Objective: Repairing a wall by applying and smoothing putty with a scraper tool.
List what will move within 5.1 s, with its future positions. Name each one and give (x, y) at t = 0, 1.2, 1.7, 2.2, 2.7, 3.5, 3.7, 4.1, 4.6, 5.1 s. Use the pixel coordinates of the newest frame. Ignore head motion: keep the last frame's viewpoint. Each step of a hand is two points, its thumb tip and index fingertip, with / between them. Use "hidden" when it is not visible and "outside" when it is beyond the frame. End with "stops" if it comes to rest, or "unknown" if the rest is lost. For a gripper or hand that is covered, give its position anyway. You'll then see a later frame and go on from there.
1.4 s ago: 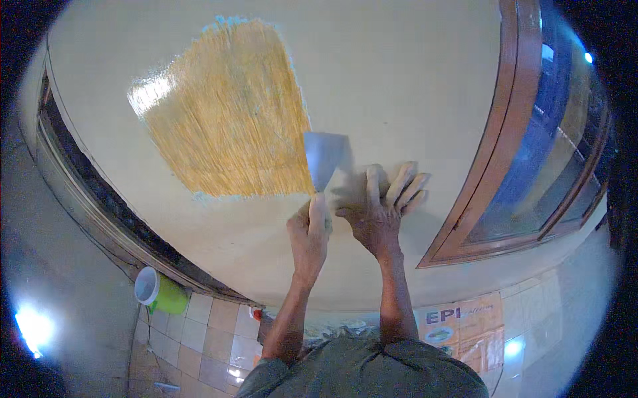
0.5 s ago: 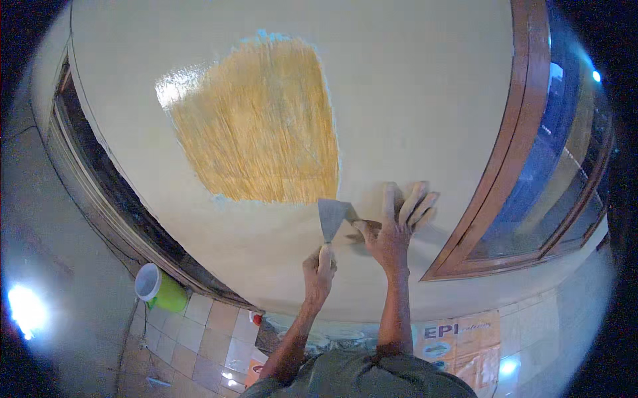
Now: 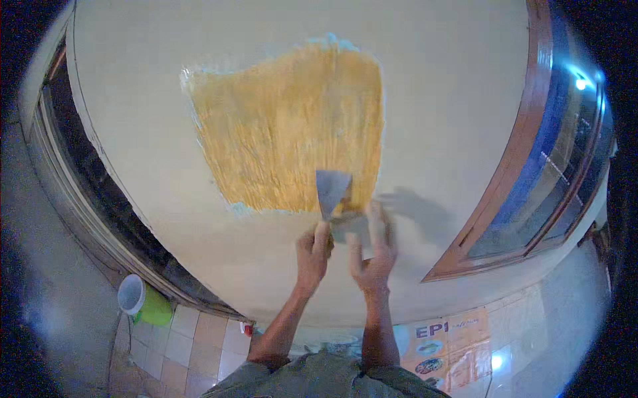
metal putty scraper: (329, 202) (263, 205) (255, 206) (261, 211) (262, 217) (266, 229) (259, 230) (261, 216) (250, 206) (259, 227)
left hand: (322, 223)/(328, 244) (248, 241)/(206, 216) (253, 238)/(213, 215) (257, 241)/(218, 215) (263, 243)/(226, 216) (206, 147)/(186, 113) (171, 89)/(143, 57) (211, 139)/(198, 107) (228, 184)/(215, 156) (245, 220)/(225, 184)
right hand: (354, 235)/(372, 206) (266, 233)/(254, 207) (256, 236)/(245, 206) (256, 244)/(249, 212) (259, 246)/(253, 215) (260, 254)/(256, 228) (256, 252)/(250, 229) (258, 245)/(253, 219) (248, 245)/(241, 206) (257, 258)/(247, 226)

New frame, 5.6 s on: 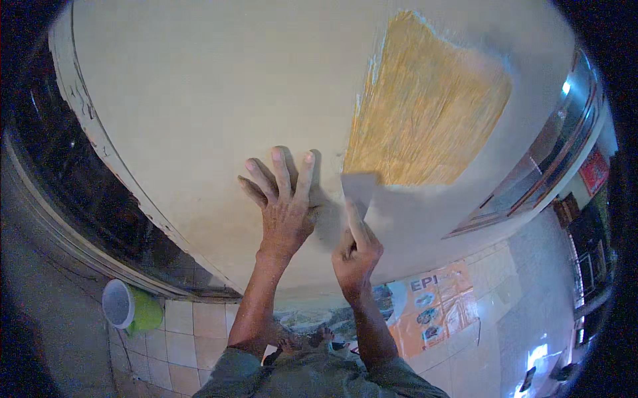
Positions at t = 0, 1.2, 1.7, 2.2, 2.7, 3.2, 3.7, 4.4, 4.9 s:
metal putty scraper: (358, 201) (358, 193) (366, 166) (378, 140) (383, 132) (381, 155) (385, 158) (395, 124) (392, 140)
left hand: (309, 204)/(309, 157) (313, 205)/(311, 155) (312, 204)/(311, 156) (307, 201)/(311, 155) (318, 206)/(314, 157) (315, 202)/(315, 157) (318, 203)/(318, 158) (319, 205)/(318, 158) (324, 208)/(322, 159)
right hand: (350, 236)/(352, 199) (354, 230)/(353, 193) (361, 207)/(359, 170) (365, 184)/(370, 137) (378, 168)/(376, 123) (370, 187)/(372, 143) (378, 189)/(374, 148) (384, 173)/(387, 119) (384, 176)/(383, 128)

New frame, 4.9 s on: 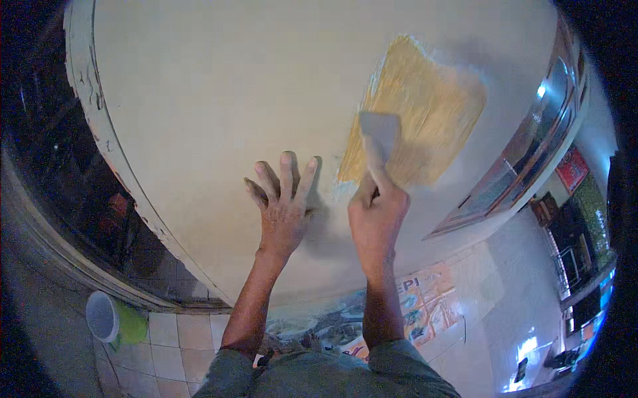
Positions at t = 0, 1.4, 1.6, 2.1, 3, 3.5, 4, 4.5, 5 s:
metal putty scraper: (379, 144) (381, 156) (395, 114) (390, 135) (399, 134) (408, 125) (407, 104) (404, 85) (409, 76)
left hand: (313, 211)/(314, 163) (310, 208)/(318, 168) (309, 207)/(318, 168) (309, 212)/(318, 174) (312, 218)/(313, 176) (310, 217)/(314, 177) (311, 218)/(314, 177) (312, 221)/(307, 181) (308, 223)/(308, 183)
right hand: (371, 176)/(371, 135) (375, 182)/(368, 152) (383, 162)/(383, 116) (386, 165)/(381, 132) (399, 160)/(390, 130) (408, 153)/(395, 123) (408, 142)/(397, 110) (403, 133)/(392, 98) (410, 120)/(394, 87)

